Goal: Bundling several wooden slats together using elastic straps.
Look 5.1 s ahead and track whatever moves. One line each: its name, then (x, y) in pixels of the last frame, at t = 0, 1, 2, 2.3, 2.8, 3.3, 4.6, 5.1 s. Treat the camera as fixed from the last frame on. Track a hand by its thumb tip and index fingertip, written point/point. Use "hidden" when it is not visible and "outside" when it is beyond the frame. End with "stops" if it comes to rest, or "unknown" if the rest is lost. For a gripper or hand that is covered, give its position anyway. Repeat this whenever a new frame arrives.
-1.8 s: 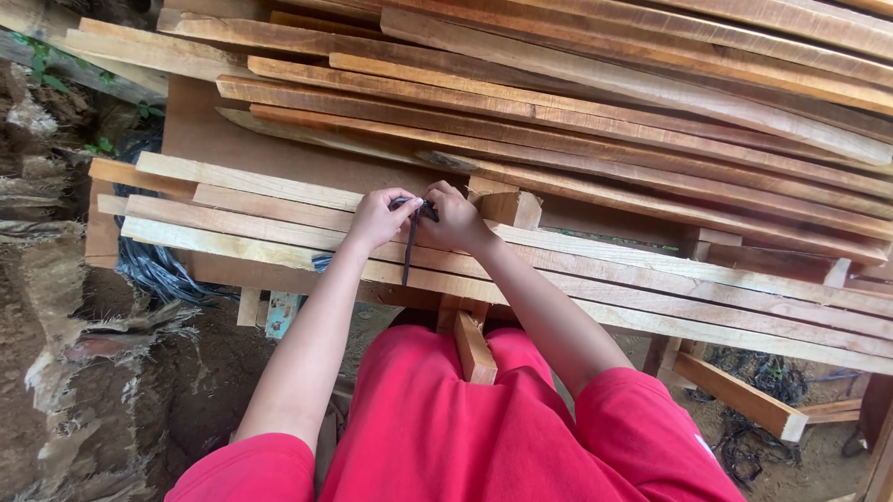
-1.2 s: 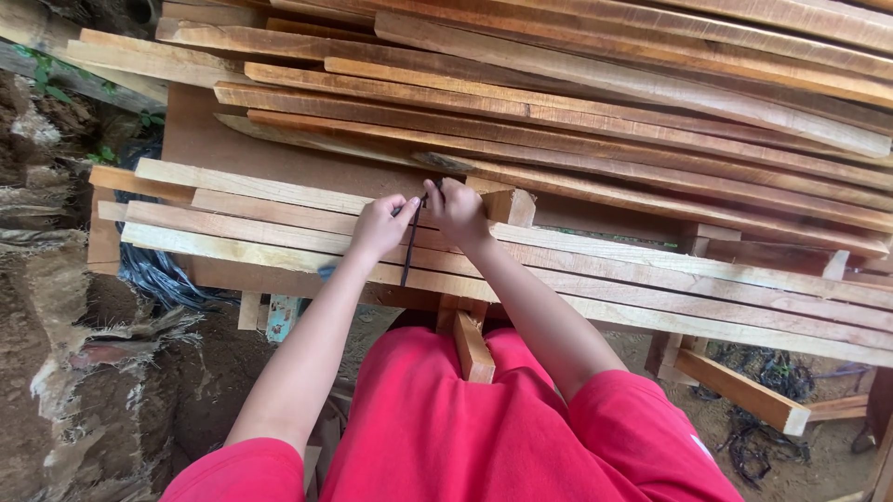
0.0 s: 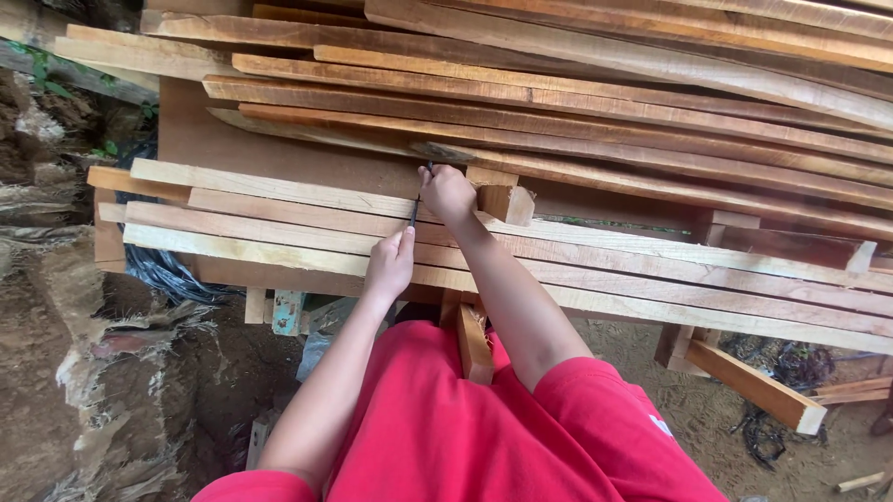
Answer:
black tie strap: (416, 209) (415, 203) (422, 212) (420, 219) (418, 219) (426, 223) (422, 204) (427, 194)
left hand: (409, 232)/(415, 254) (412, 180)/(414, 201) (420, 221)/(425, 214) (419, 221)/(426, 214) (418, 216)/(430, 221) (433, 229)/(431, 238) (416, 180)/(416, 197) (438, 154)/(421, 175)
right hand: (426, 171)/(431, 182) (429, 174)/(431, 184) (432, 201)/(437, 209) (418, 196)/(418, 210) (419, 185)/(415, 199) (418, 184)/(414, 196) (422, 188)/(421, 187) (424, 191)/(424, 200)

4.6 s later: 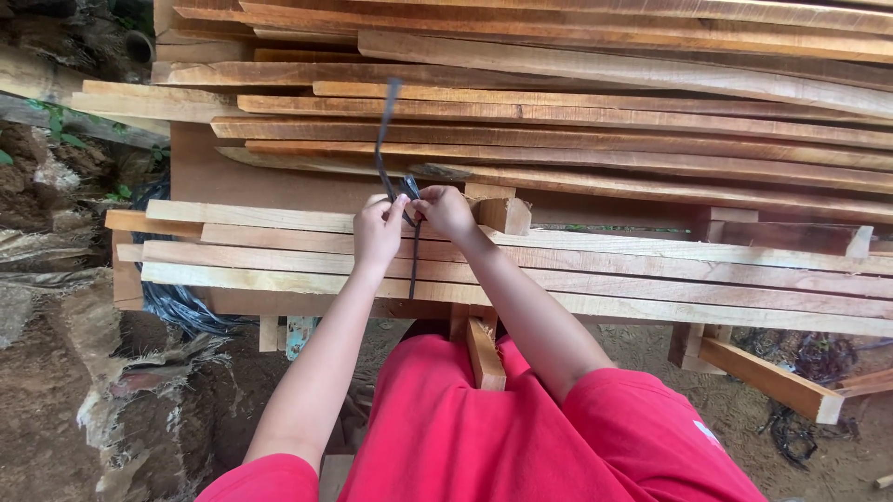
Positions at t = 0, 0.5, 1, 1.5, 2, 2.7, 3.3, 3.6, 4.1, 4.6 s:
left hand: (406, 198)/(407, 214) (426, 172)/(412, 193) (407, 212)/(410, 205) (410, 209)/(408, 210) (411, 211)/(410, 212) (414, 207)/(411, 209) (413, 203)/(407, 208) (416, 198)/(403, 207) (417, 187)/(405, 193) (414, 189)/(403, 196)
right hand: (414, 206)/(413, 205) (416, 209)/(417, 217) (415, 205)/(415, 213) (415, 203)/(421, 201) (420, 210)/(411, 199) (415, 225)/(422, 218) (424, 214)/(431, 215) (421, 214)/(431, 218) (433, 223)/(435, 229) (420, 212)/(414, 220)

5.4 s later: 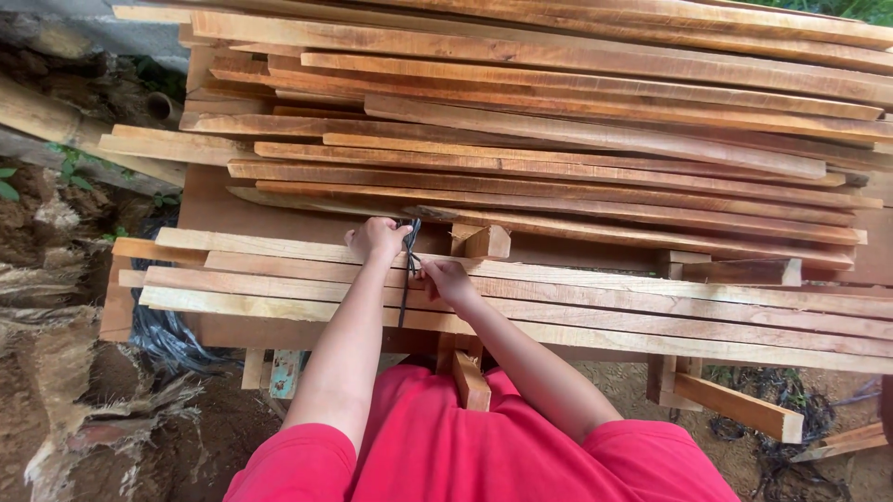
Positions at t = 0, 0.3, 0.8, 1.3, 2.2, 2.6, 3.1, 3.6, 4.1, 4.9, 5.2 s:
black tie strap: (410, 257) (411, 260) (393, 261) stops
black tie strap: hidden hidden hidden hidden hidden hidden (204, 349) (199, 339) (248, 285) (519, 322) (595, 342)
left hand: (409, 231)/(400, 232) (405, 229)/(389, 228) (420, 307)/(387, 266) (422, 308)/(386, 266) (212, 350)/(214, 346) (160, 345)/(166, 341) (178, 348)/(188, 328) (198, 337)/(198, 328) (185, 336)/(188, 333) (471, 324)/(470, 328) (541, 342)/(537, 343)
right hand: (421, 263)/(420, 276) (434, 274)/(432, 273) (427, 336)/(442, 271) (428, 340)/(440, 272) (313, 294)/(337, 254) (167, 375)/(179, 351) (193, 322)/(217, 304) (232, 349)/(221, 357) (267, 288)/(260, 301) (543, 329)/(522, 332) (612, 352)/(592, 352)

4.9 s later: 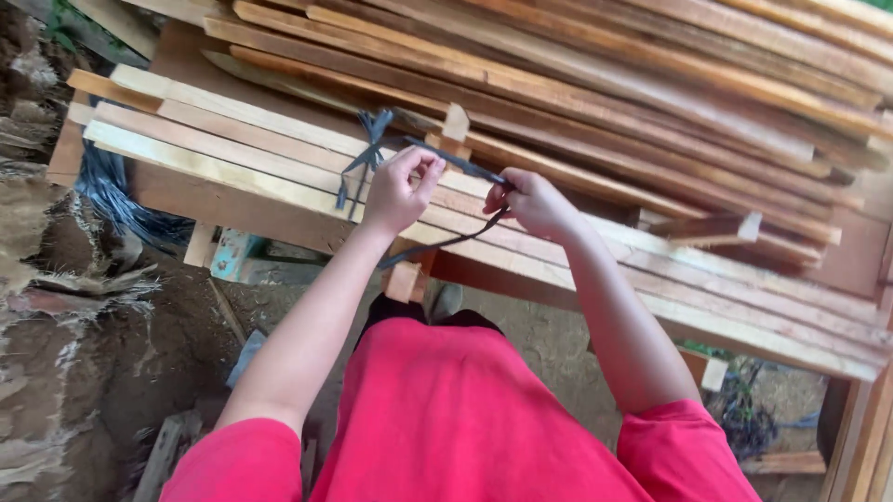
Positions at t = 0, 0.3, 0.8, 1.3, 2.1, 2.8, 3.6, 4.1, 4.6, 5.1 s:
black tie strap: (491, 179) (560, 212) (597, 216) (625, 240) hidden hidden hidden hidden (601, 205) (588, 204)
left hand: (445, 162)/(443, 170) (508, 193)/(505, 196) (608, 205)/(592, 199) (621, 269)/(617, 272) (560, 198)/(557, 195) (578, 221)/(555, 220) (577, 234)/(553, 239) (577, 235)/(569, 237) (623, 184)/(621, 194) (599, 205)/(591, 215)
right hand: (513, 197)/(493, 197) (575, 235)/(556, 232) (611, 267)/(591, 259) (645, 209)/(631, 208) (534, 303)/(528, 311) (572, 276)/(561, 286) (618, 339)/(606, 344) (559, 308)/(550, 314) (562, 298)/(555, 318) (571, 290)/(556, 301)

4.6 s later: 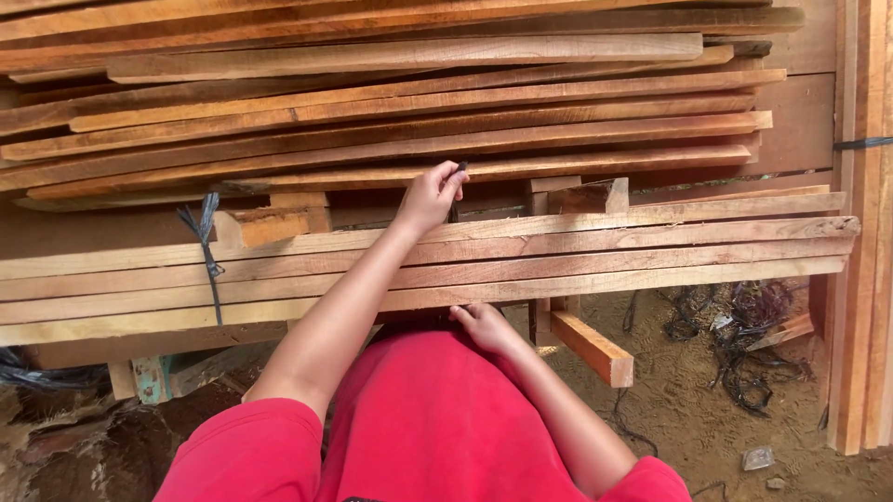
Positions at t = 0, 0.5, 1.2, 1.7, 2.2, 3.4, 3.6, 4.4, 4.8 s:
black tie strap: (456, 198) (442, 202) (448, 239) (446, 241) (469, 250) (473, 242) (474, 228) (461, 217) (463, 219)
left hand: (463, 172)/(468, 182) (445, 208)/(446, 216) (463, 261)/(457, 267) (463, 266)/(456, 265) (463, 268)/(462, 265) (472, 231)/(472, 239) (472, 212)/(471, 222) (458, 206)/(441, 207) (459, 205)/(457, 216)
right hand: (451, 312)/(457, 329) (463, 296)/(452, 311) (464, 299)/(457, 314) (470, 305)/(472, 324) (474, 193)/(469, 208) (475, 259)/(473, 253) (477, 237)/(472, 232) (462, 216)/(463, 233) (467, 209)/(459, 223)

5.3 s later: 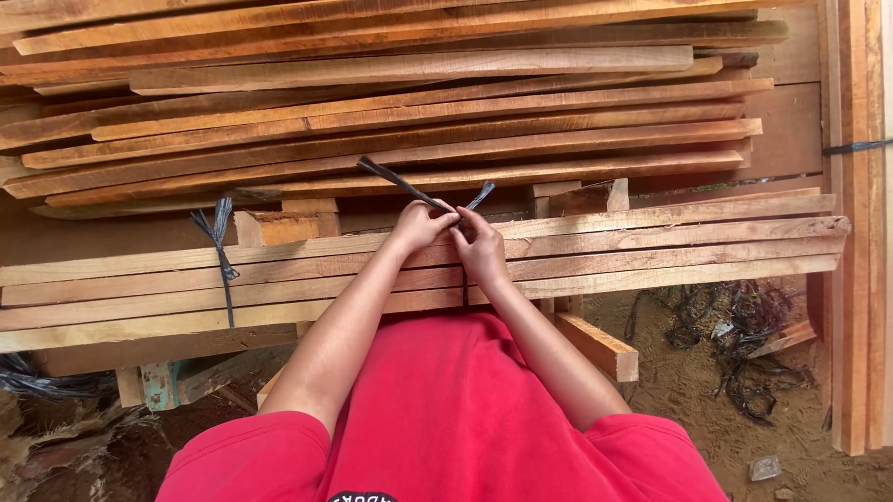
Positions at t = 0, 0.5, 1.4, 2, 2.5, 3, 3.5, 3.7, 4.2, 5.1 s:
left hand: (454, 220)/(456, 214) (460, 220)/(454, 218) (457, 216)/(454, 217) (464, 220)/(464, 222) (456, 207)/(454, 219) stops
right hand: (451, 234)/(458, 210) (461, 234)/(457, 227) (455, 239)/(453, 230) (461, 247)/(455, 241) (451, 235)/(449, 237) (453, 239)/(455, 234) (460, 220)/(458, 223) (458, 220)/(453, 227) (448, 243)/(448, 248) (450, 241)/(450, 244)

